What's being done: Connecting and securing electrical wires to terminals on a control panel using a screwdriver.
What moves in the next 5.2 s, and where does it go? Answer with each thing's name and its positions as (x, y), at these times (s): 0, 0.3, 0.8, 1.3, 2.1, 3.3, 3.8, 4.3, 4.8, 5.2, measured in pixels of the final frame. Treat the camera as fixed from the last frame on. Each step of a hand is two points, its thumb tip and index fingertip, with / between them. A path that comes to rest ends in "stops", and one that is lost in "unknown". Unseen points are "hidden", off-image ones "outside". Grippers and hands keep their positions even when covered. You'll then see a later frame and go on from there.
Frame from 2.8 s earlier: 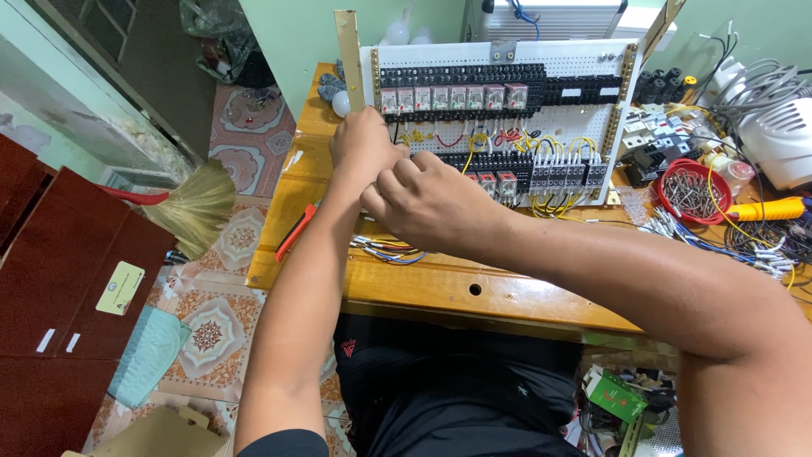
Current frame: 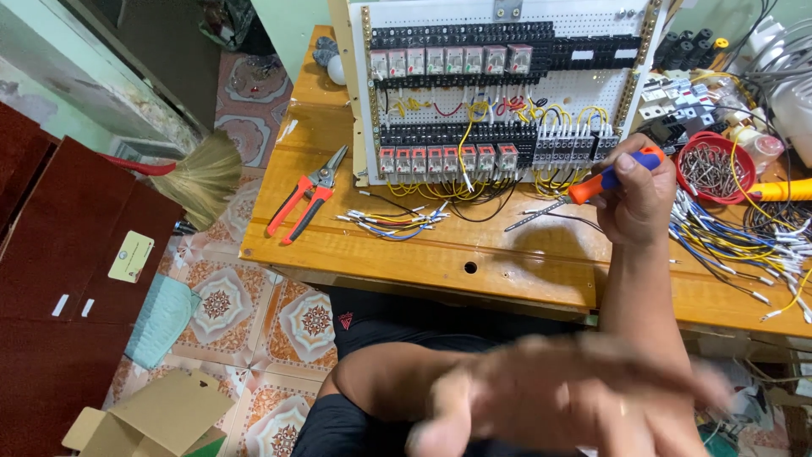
screwdriver with blue and orange handle: (596, 185) (621, 183) (584, 197) (588, 183) (581, 182) (433, 115) (430, 128) (413, 128) (411, 114) (416, 108)
short black wire with white ferrules: hidden hidden hidden hidden (375, 214) (397, 101) (402, 104) (390, 109) (385, 117) (389, 110)
short red wire with white ferrules: hidden hidden hidden hidden (371, 221) (372, 125) stops
right hand: (620, 159)/(612, 167) (664, 145)/(634, 162) (572, 175)/(561, 177) (558, 176)/(556, 173) (549, 179)/(549, 173) (428, 121)/(418, 102) (434, 137)/(432, 121) (406, 135)/(406, 123) (392, 123)/(396, 115) (396, 113)/(405, 106)

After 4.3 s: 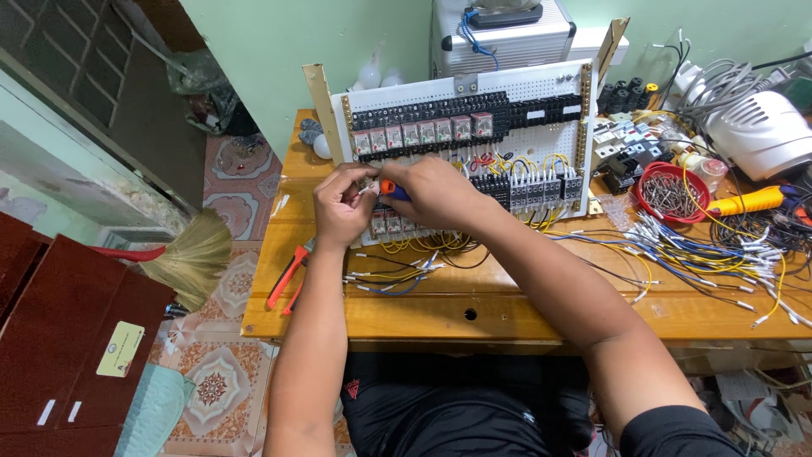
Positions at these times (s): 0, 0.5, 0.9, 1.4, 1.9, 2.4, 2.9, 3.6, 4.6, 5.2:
screwdriver with blue and orange handle: (397, 192) (394, 180) (398, 174) (401, 177) (407, 174) (406, 174) (406, 172) (408, 171) (405, 179) (396, 185)
right hand: (392, 199)/(391, 188) (378, 190)/(381, 182) (380, 181)/(388, 174) (392, 183)/(398, 179) (396, 183)/(400, 181) (394, 189)/(395, 187) (395, 190)/(395, 194) stops

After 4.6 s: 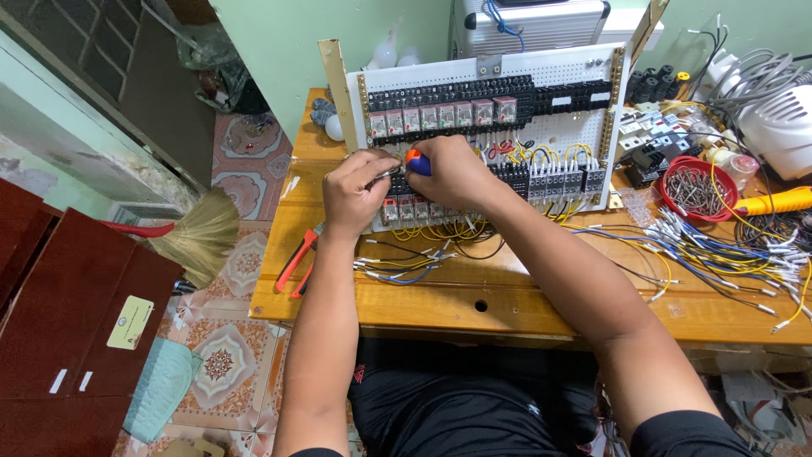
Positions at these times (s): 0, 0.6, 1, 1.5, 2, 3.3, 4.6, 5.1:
screwdriver with blue and orange handle: (420, 164) (410, 170) (409, 168) (415, 160) (415, 165) (402, 169) (406, 170) (410, 170)

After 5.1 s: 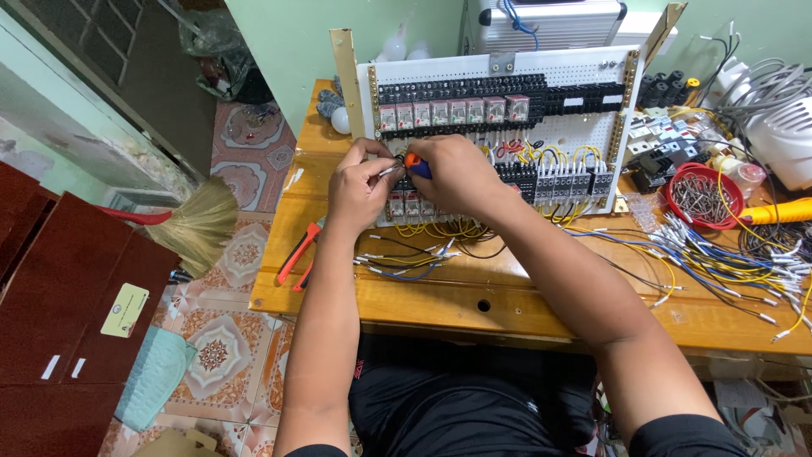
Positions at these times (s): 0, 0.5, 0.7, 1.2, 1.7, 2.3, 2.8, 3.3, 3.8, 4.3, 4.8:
screwdriver with blue and orange handle: (419, 166) (449, 177) (485, 196) (431, 210) (419, 219) (405, 229) (403, 224) (403, 222) (407, 223) (411, 218) (408, 215)
right hand: (417, 176)/(409, 158) (422, 204)/(432, 182) (438, 225)/(444, 197) (405, 219)/(408, 207) (399, 237)/(399, 233) (398, 235)/(384, 233) (377, 242)/(388, 231) (388, 236)/(383, 227) (390, 236)/(373, 222) (388, 234)/(375, 216) (394, 232)/(379, 216)

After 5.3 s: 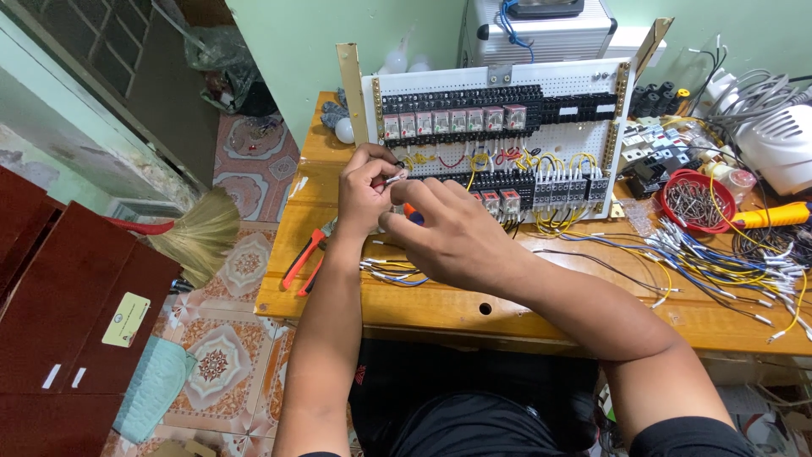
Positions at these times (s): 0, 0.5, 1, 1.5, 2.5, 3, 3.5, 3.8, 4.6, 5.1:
screwdriver with blue and orange handle: (415, 216) (411, 221) (435, 199) (459, 176) (436, 183) (435, 183) (448, 173) (442, 180) (441, 178) (466, 161)
short red wire with white ferrules: (383, 183) (383, 182) (384, 181) (382, 176) (384, 182) (379, 179) (373, 176) (376, 174) (384, 167) (407, 167)
left hand: (404, 173)/(399, 173) (404, 173)/(400, 173) (404, 173)/(399, 174) (402, 170)/(397, 175) (396, 176)/(393, 179) (400, 178)/(392, 174) (396, 172)/(393, 167) (365, 158)/(387, 170) (356, 159)/(363, 153) (373, 161)/(373, 158)
right hand: (394, 234)/(387, 219) (396, 237)/(389, 228) (388, 239)/(388, 231) (436, 172)/(427, 170) (424, 186)/(404, 168) (422, 189)/(403, 172) (424, 180)/(412, 165) (416, 184)/(406, 175) (409, 180)/(405, 180) (421, 170)/(424, 162)

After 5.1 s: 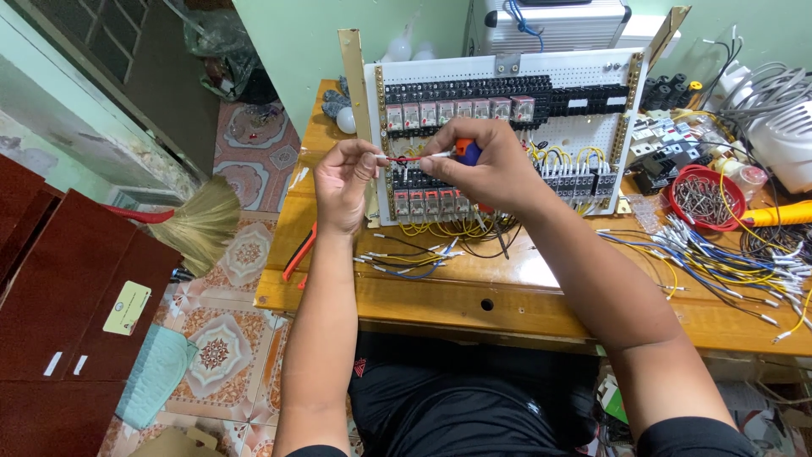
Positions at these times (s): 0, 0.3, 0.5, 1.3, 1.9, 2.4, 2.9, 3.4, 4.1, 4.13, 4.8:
screwdriver with blue and orange handle: (469, 155) (455, 170) (446, 173) (458, 155) (449, 162) stops
short red wire with white ferrules: (409, 160) (407, 165) (427, 166) (439, 147) (435, 144) (434, 141) (437, 138) (437, 146) (437, 141) stops
left hand: (373, 153)/(374, 150) (374, 154)/(377, 154) (391, 161)/(392, 161) (405, 168)/(400, 167) (403, 168)/(400, 169) (403, 168)/(398, 170) (404, 166)/(403, 169) (402, 166)/(401, 168) (400, 163)/(399, 167) (401, 163)/(399, 167) (407, 166)/(402, 170)
right hand: (423, 164)/(425, 155) (407, 184)/(405, 160) (400, 174)/(397, 163) (419, 153)/(419, 154) (416, 163)/(415, 159) (416, 160)/(417, 163) (416, 152)/(416, 156) (415, 163)/(417, 165) (413, 154)/(409, 151) (413, 153)/(409, 151) (417, 150)/(419, 154)

